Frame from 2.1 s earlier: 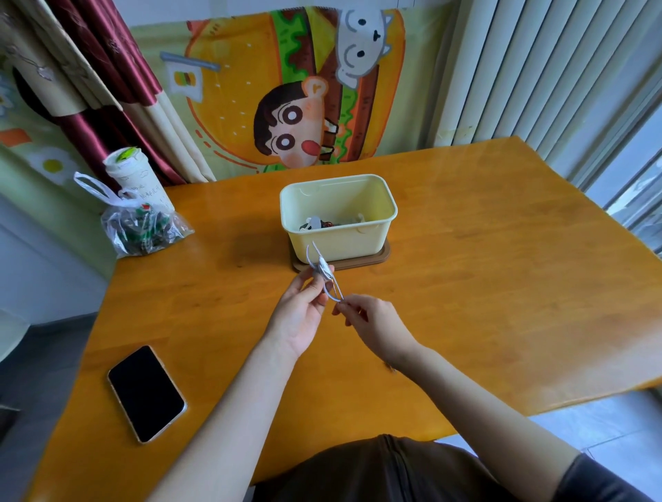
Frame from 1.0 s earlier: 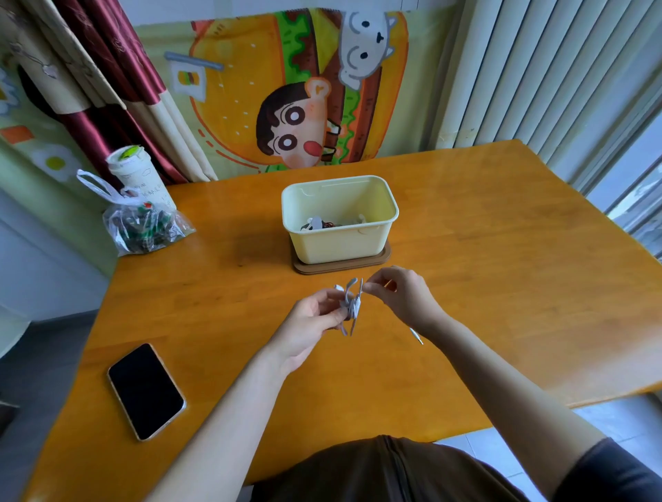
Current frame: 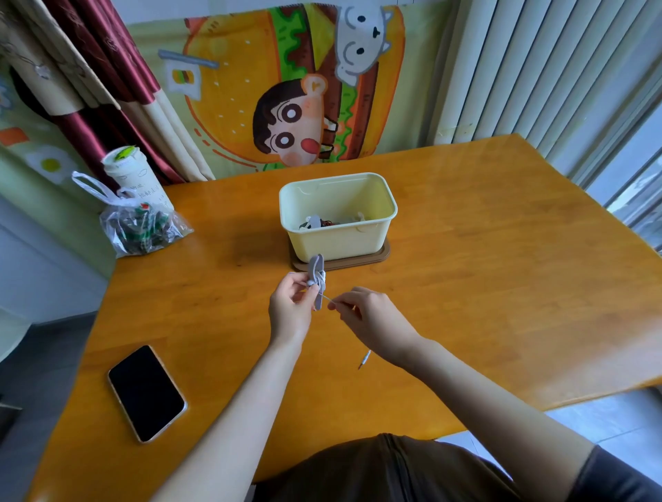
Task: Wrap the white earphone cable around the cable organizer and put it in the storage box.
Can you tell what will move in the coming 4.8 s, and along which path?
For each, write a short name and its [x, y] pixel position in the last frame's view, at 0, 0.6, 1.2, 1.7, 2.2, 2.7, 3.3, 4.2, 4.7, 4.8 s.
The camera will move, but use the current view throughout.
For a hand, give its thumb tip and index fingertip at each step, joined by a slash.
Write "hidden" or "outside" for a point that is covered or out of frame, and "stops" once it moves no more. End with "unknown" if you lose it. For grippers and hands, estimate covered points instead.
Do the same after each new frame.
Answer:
gray cable organizer with white earphones: [318, 279] [353, 302] [337, 287] [336, 292] [321, 279] [335, 302] [348, 320] [336, 288] [332, 284] [329, 282]
left hand: [314, 286]/[316, 282] [351, 306]/[355, 295] [334, 292]/[338, 279] [331, 299]/[336, 283] [318, 285]/[320, 275] [334, 307]/[335, 299] [343, 321]/[349, 310] [333, 292]/[338, 281] [329, 287]/[337, 282] [325, 286]/[337, 284]
right hand: [336, 301]/[327, 304] [367, 284]/[368, 288] [346, 296]/[342, 314] [354, 289]/[350, 308] [339, 307]/[332, 323] [355, 299]/[352, 309] [362, 289]/[366, 291] [361, 295]/[360, 300] [345, 305]/[345, 314] [342, 307]/[342, 317]

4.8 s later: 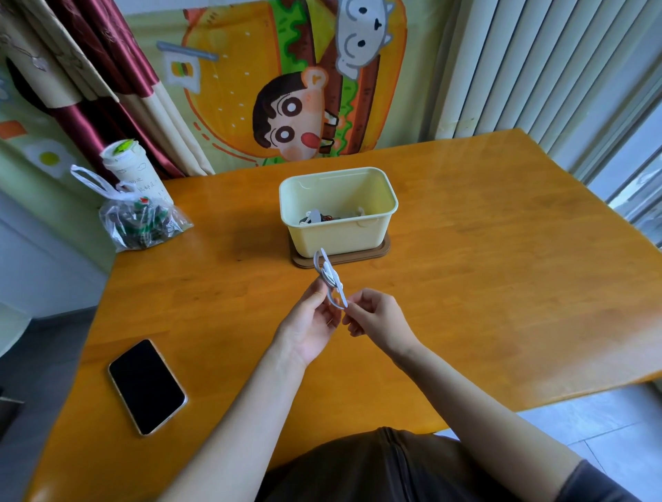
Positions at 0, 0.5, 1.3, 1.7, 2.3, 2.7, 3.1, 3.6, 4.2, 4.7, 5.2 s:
gray cable organizer with white earphones: [330, 276] [331, 285] [356, 277] [361, 275] [356, 279] [353, 282] [347, 282] [343, 279] [349, 266] stops
left hand: [326, 280]/[337, 278] [328, 286]/[330, 284] [356, 288]/[359, 272] [366, 282]/[346, 262] [359, 281]/[354, 268] [355, 279]/[356, 274] [346, 274]/[350, 276] [340, 270]/[344, 272] [340, 266]/[350, 259] [339, 274]/[346, 268] [340, 266]/[351, 263]
right hand: [343, 301]/[342, 311] [344, 313]/[340, 323] [367, 270]/[364, 282] [375, 273]/[368, 248] [369, 281]/[362, 262] [355, 283]/[347, 265] [354, 286]/[343, 272] [347, 282]/[341, 270] [346, 268]/[346, 240] [348, 272]/[346, 251] [350, 268]/[348, 249]

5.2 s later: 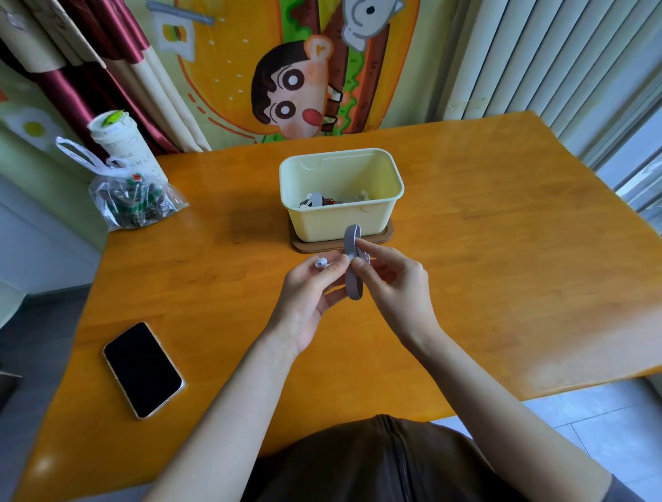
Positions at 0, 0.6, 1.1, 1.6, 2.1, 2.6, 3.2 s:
gray cable organizer with white earphones: [354, 260] [350, 252] [351, 258] [350, 257] [352, 239] [356, 170] [348, 201]
left hand: [344, 256]/[355, 252] [344, 255]/[352, 240] [343, 260]/[355, 247] [342, 255]/[352, 244] [343, 238]/[345, 234] [307, 209]/[309, 194] [304, 211]/[310, 209]
right hand: [354, 257]/[353, 237] [361, 253]/[354, 237] [359, 257]/[355, 251] [357, 258]/[358, 251] [350, 249]/[358, 231] [354, 174]/[361, 167] [349, 200]/[354, 202]

